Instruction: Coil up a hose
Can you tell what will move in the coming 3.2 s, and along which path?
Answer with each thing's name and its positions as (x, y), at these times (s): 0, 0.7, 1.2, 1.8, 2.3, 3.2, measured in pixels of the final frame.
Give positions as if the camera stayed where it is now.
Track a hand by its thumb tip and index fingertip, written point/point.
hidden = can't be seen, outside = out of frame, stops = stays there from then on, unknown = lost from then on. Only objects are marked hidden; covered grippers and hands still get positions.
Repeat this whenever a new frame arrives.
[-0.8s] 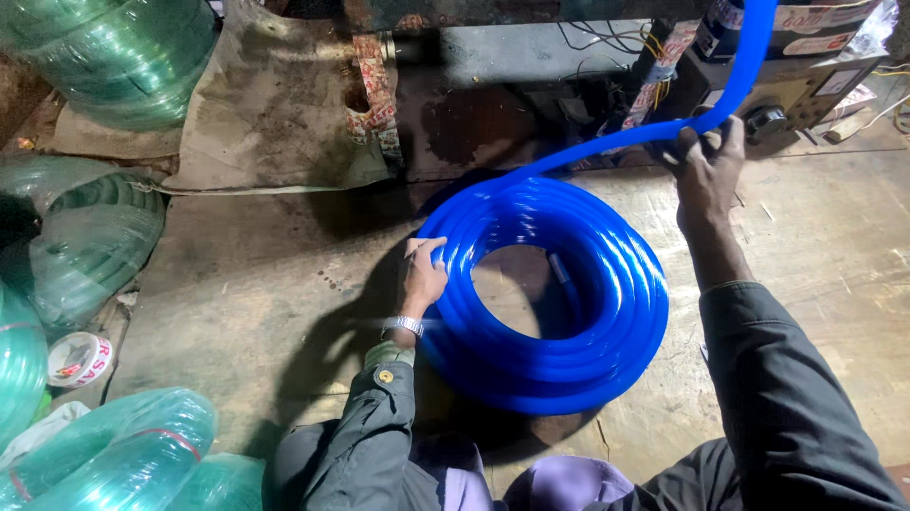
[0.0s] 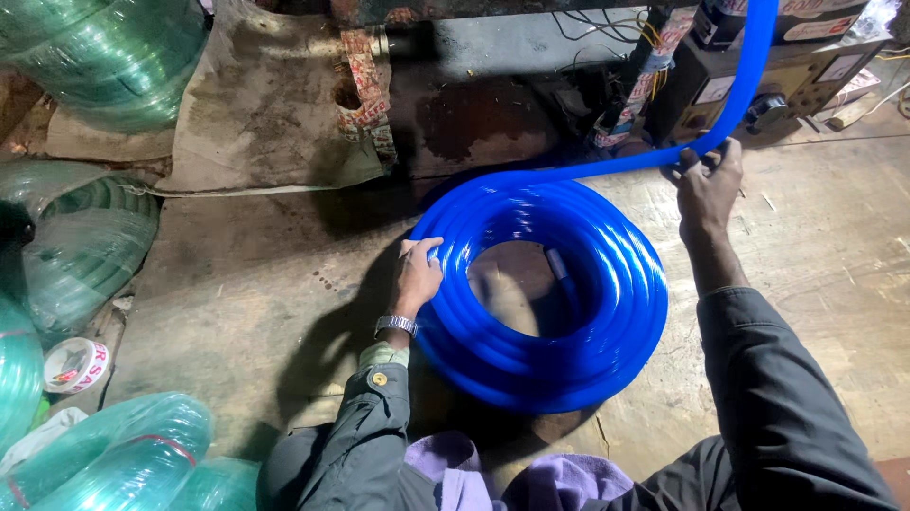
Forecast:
left hand: (434, 261)/(442, 240) (435, 263)/(441, 244) (434, 264)/(438, 242) (437, 275)/(431, 250) (440, 293)/(430, 253) (459, 326)/(425, 279)
right hand: (685, 143)/(704, 134) (667, 179)/(682, 160) (653, 205)/(664, 193) (656, 206)/(676, 193) (665, 244)/(676, 226) (656, 289)/(667, 268)

